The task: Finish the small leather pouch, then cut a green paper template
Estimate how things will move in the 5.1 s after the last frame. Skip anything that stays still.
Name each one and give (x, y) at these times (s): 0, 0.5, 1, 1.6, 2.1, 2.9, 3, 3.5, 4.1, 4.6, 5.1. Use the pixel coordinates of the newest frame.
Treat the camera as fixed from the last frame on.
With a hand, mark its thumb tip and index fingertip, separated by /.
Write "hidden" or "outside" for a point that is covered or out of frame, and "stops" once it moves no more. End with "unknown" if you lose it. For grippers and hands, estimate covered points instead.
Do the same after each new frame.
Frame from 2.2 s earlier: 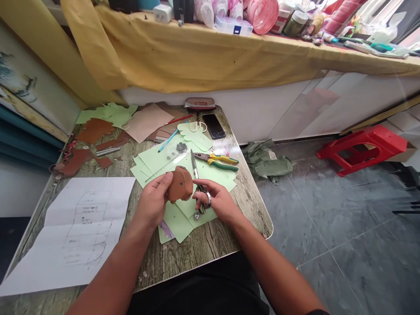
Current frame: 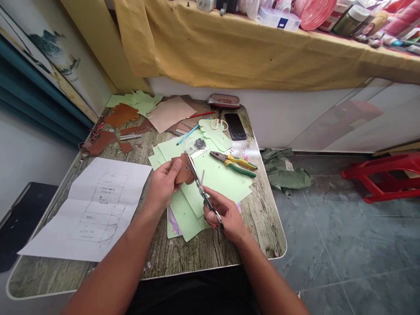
small brown leather pouch: (186, 170) (184, 172) (182, 174) (185, 175) (184, 174) (180, 174) (180, 175) stops
left hand: (182, 159)/(183, 169) (191, 165)/(185, 170) (185, 160)/(182, 170) (185, 164)/(181, 163) (187, 167)/(182, 165) (180, 162)/(181, 164) (180, 163)/(181, 165) stops
right hand: (206, 214)/(200, 186) (203, 216)/(198, 187) (199, 220)/(196, 189) (210, 217)/(200, 188) (210, 215)/(201, 187) (204, 219)/(197, 190) (203, 220)/(197, 190) (201, 222)/(197, 191) (198, 223)/(196, 192) (198, 221)/(196, 192) (199, 218)/(196, 191)

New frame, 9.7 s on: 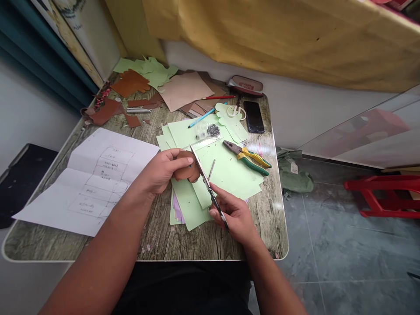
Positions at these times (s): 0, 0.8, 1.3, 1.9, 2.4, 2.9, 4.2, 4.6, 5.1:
small brown leather pouch: (188, 170) hidden hidden (189, 181) (191, 184) (191, 185) (206, 163) (204, 158) (201, 159)
black-handled metal scissors: (209, 186) (209, 188) (209, 188) (212, 190) (216, 193) (217, 195) (233, 180) (233, 184) (227, 191)
right hand: (208, 212)/(206, 184) (208, 216)/(206, 185) (208, 214)/(206, 185) (216, 217)/(211, 187) (219, 221)/(213, 192) (221, 222)/(214, 194) (233, 200)/(232, 177) (232, 205)/(232, 181) (224, 221)/(225, 188)

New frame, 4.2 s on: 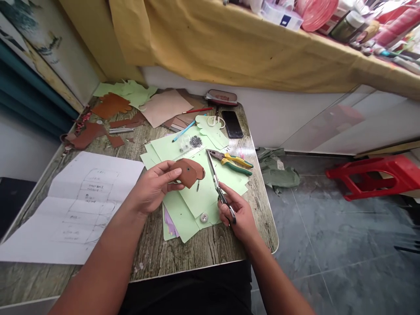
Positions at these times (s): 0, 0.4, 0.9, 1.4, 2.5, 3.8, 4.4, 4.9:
small brown leather pouch: (189, 172) (188, 168) (185, 169) (191, 177) (209, 188) (209, 189) (183, 162) (189, 168)
black-handled metal scissors: (218, 185) (218, 188) (213, 196) (224, 189) (227, 180) (230, 181) (214, 187) (210, 182)
left hand: (185, 169)/(182, 168) (182, 166)/(179, 166) (185, 167)/(179, 168) (190, 173)/(181, 168) (203, 200)/(206, 175) (202, 198)/(206, 186) (171, 166)/(179, 158) (176, 167)/(184, 163)
right hand: (218, 203)/(217, 182) (218, 208)/(217, 185) (211, 224)/(210, 193) (222, 206)/(221, 185) (224, 183)/(224, 171) (224, 184)/(223, 170) (207, 200)/(208, 178) (209, 192)/(201, 179)

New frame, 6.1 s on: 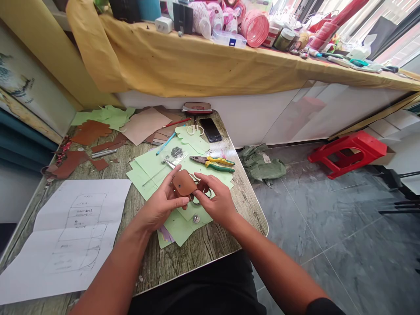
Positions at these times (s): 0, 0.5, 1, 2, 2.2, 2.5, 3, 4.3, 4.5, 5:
small brown leather pouch: (185, 184) (187, 186) (192, 192) (189, 179) (186, 177) (186, 197) (193, 195) (183, 181) (184, 184) (187, 188)
left hand: (191, 196)/(181, 165) (192, 201)/(182, 165) (193, 203)/(189, 169) (179, 177)/(184, 172) (171, 176)/(166, 163) (167, 174)/(183, 171) (178, 179)/(197, 184) (187, 191)/(187, 171) (188, 194)/(188, 171) (165, 174)/(180, 166)
right hand: (195, 189)/(191, 174) (200, 185)/(197, 176) (198, 183)/(205, 192) (190, 168)/(198, 179) (187, 168)/(193, 179) (179, 180)/(193, 194) (190, 168)/(202, 179) (187, 166)/(203, 178) (188, 168)/(202, 179) (181, 178)/(195, 189)

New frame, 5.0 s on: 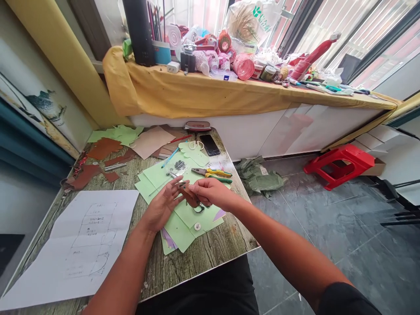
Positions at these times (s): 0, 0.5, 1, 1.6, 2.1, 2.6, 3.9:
small brown leather pouch: (190, 195) (190, 204) (188, 192) (189, 188) (189, 188) (186, 183) hidden
left hand: (172, 183)/(183, 177) (174, 186)/(191, 188) (177, 187)/(185, 184) (183, 190)/(186, 181) (183, 190)/(186, 181) (179, 185)/(178, 177) unknown
right hand: (186, 186)/(197, 196) (190, 183)/(201, 192) (202, 178)/(202, 186) (200, 187)/(199, 191) (201, 187)/(199, 191) (208, 184)/(204, 187) (216, 189)/(212, 193)

